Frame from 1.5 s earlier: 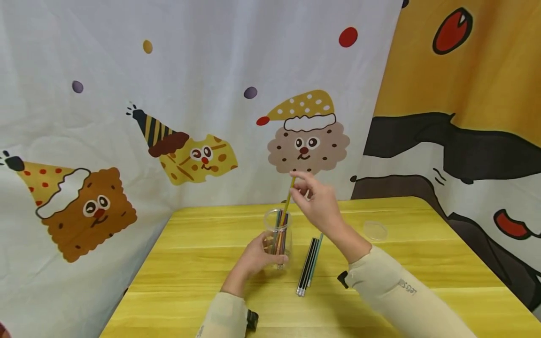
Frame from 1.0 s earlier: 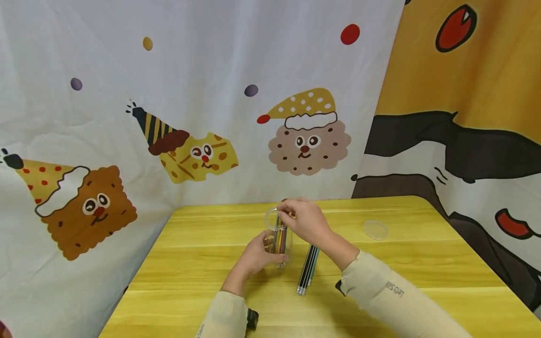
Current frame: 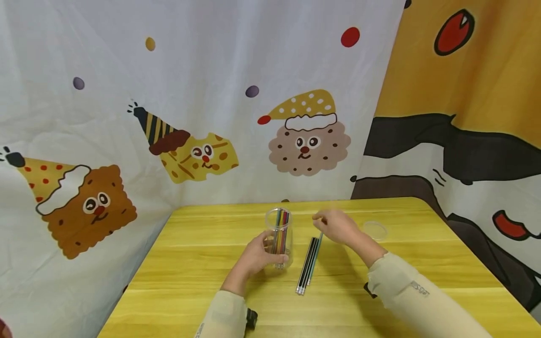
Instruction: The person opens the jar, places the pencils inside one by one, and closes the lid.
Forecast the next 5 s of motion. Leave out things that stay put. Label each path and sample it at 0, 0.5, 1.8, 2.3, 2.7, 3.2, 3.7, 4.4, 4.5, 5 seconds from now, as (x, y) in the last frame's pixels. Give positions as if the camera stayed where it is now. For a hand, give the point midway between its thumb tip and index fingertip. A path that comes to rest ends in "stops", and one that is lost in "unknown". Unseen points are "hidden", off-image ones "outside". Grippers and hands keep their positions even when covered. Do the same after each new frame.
teal pencil: (315, 258) (322, 262) (318, 187) (285, 207) (279, 228) (277, 236) stops
right hand: (314, 222) (328, 243) (325, 164) (290, 183) (285, 195) (282, 203) (282, 205) (277, 214) (277, 214) (300, 204)

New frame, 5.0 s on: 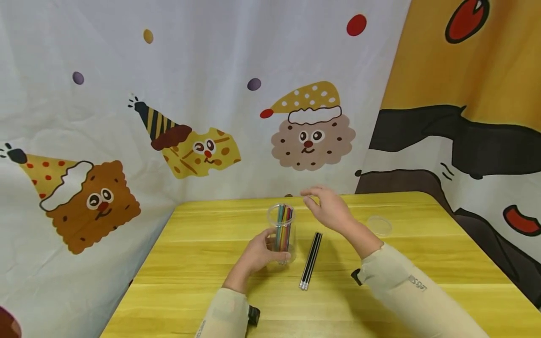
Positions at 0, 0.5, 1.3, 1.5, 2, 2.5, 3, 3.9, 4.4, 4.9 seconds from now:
black striped pencil: (314, 261) (314, 261) (353, 252) (327, 206) (294, 200) (286, 230) (289, 234) (289, 234) (289, 234) hidden
right hand: (303, 200) (325, 231) (330, 223) (329, 186) (303, 179) (285, 206) (290, 209) (290, 207) (292, 205) (322, 239)

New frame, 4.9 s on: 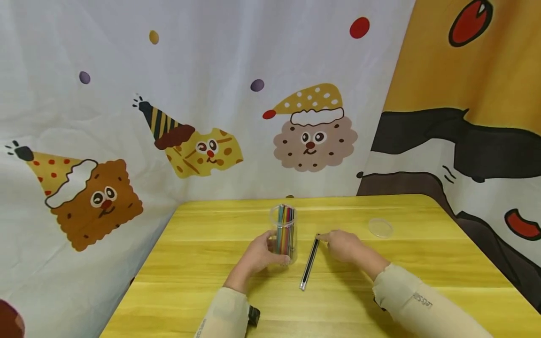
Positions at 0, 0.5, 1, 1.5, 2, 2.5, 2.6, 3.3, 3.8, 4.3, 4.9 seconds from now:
black striped pencil: (312, 262) (320, 271) (346, 253) (304, 182) (290, 221) (289, 236) (289, 236) (288, 235) hidden hidden hidden
black striped pencil: (309, 261) (309, 261) (309, 261) (309, 261) (309, 261) (309, 261) (309, 261) (309, 261) (309, 261) (314, 262) (313, 195)
left hand: (285, 245) (286, 245) (285, 237) stops
right hand: (323, 240) (331, 254) (336, 218) (319, 158) (290, 197) (289, 211) (291, 211) (290, 209) (314, 218) (318, 243) (319, 179)

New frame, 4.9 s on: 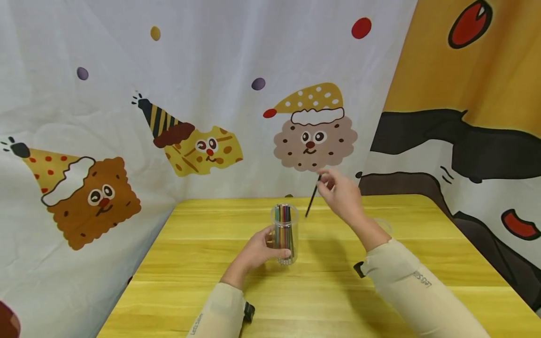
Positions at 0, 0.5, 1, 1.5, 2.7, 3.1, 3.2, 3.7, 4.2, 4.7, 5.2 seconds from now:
black striped pencil: (314, 194) (303, 183) (295, 218) (292, 234) (293, 236) hidden hidden hidden hidden hidden hidden
clear round plastic lid: (381, 227) (381, 227) (381, 227) (381, 227) (381, 227) (379, 227) (379, 228) (288, 206) (285, 213) stops
right hand: (320, 179) (318, 166) (295, 192) (289, 210) (290, 207) (369, 223) (370, 225) (285, 202) (282, 225) (280, 226) (281, 220)

